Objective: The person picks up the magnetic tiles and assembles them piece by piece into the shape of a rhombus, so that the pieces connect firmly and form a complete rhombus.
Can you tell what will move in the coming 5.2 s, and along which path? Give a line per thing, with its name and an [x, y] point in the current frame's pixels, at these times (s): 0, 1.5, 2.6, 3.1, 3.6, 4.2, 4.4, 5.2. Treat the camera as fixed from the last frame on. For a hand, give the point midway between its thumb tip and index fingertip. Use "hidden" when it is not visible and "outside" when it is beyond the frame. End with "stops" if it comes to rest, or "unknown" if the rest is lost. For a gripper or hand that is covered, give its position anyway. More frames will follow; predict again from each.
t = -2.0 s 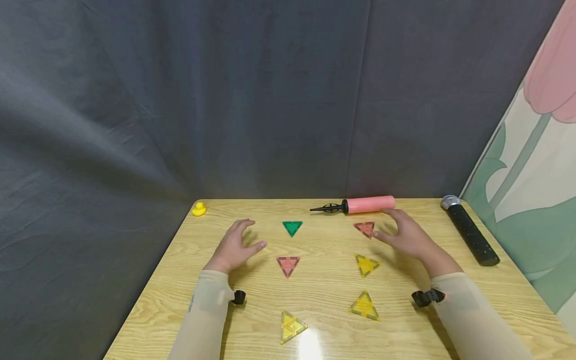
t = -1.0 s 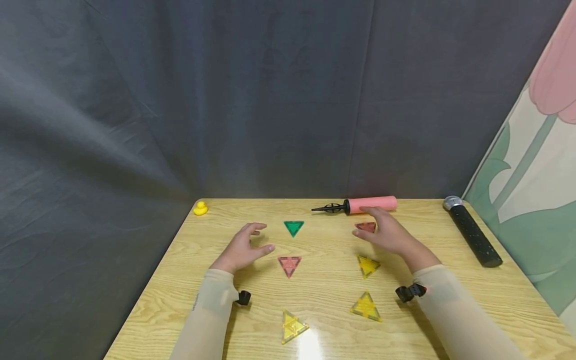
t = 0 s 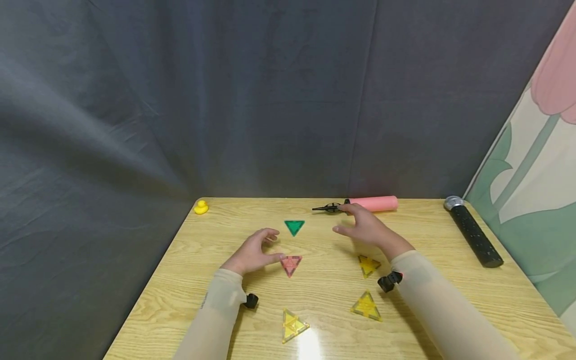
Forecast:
left hand: [288, 243] [297, 254] [298, 263] stops
right hand: [342, 218] [320, 217] [306, 224] [302, 226] [301, 228] [302, 228] [302, 229] [306, 231]

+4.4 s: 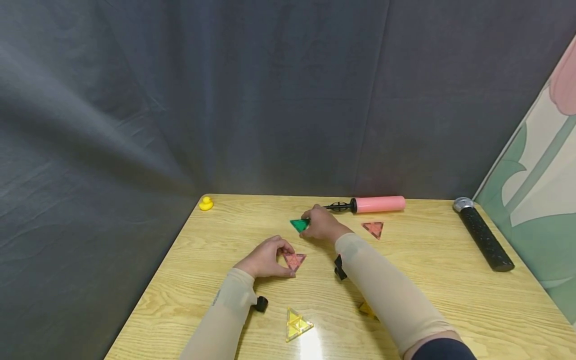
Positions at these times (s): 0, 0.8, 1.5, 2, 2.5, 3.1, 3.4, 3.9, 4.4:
green triangular magnetic tile: [300, 225] [302, 227] [305, 226] [307, 226] [306, 228] [310, 224] [312, 224] [316, 222] [321, 223]
right hand: [307, 227] [311, 230] [313, 229] [316, 228] [318, 227] [321, 222] [323, 221] [327, 217] [333, 219]

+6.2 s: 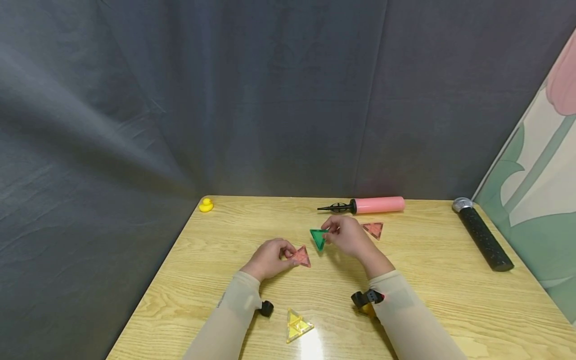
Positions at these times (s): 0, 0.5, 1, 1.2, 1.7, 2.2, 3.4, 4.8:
green triangular magnetic tile: [319, 237] [318, 243] [317, 248] [317, 249] stops
pink triangular magnetic tile: [302, 257] [305, 258] [306, 259] [307, 258] [308, 258] [310, 258] stops
left hand: [304, 258] [306, 260] [307, 260] [307, 260] [308, 261] [310, 263] [311, 269] [310, 269]
right hand: [330, 233] [330, 238] [327, 243] [326, 244] [324, 245] [327, 255] [332, 264] [332, 264]

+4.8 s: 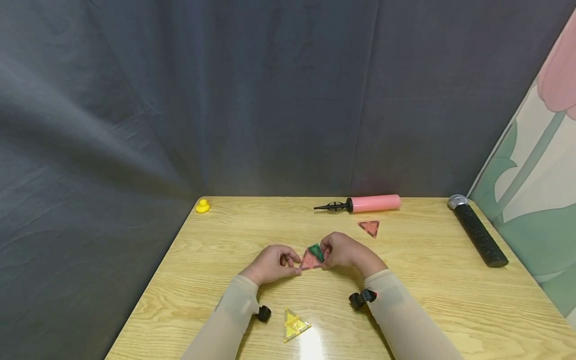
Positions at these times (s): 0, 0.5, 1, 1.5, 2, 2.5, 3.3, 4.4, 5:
yellow triangular magnetic tile: [293, 325] [293, 325] [293, 325] [293, 325] [293, 325] [295, 323] [298, 315] [299, 308] [298, 301]
left hand: [307, 268] [303, 270] [307, 293] [307, 314] [305, 322] [308, 328] [310, 321] [310, 314] [310, 308]

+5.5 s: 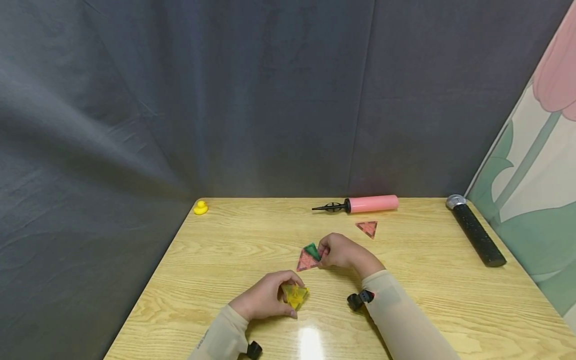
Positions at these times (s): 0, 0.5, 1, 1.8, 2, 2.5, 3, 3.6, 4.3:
yellow triangular magnetic tile: [295, 295] [294, 288] [293, 284] [286, 265] [285, 262] [282, 255] [286, 252] [292, 251] [295, 252]
left hand: [308, 301] [307, 290] [306, 284] [296, 266] [294, 263] [289, 257] [293, 255] [299, 254] [302, 255]

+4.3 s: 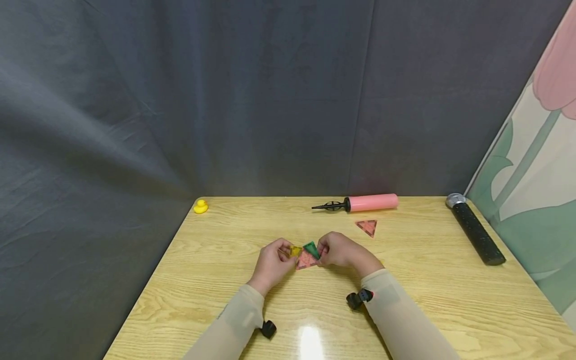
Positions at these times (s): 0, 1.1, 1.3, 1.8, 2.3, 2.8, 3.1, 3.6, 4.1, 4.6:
right hand: [327, 261] [324, 259] [323, 259] [323, 259] [324, 259] [325, 258] [325, 257] [335, 249] [352, 248] [366, 250]

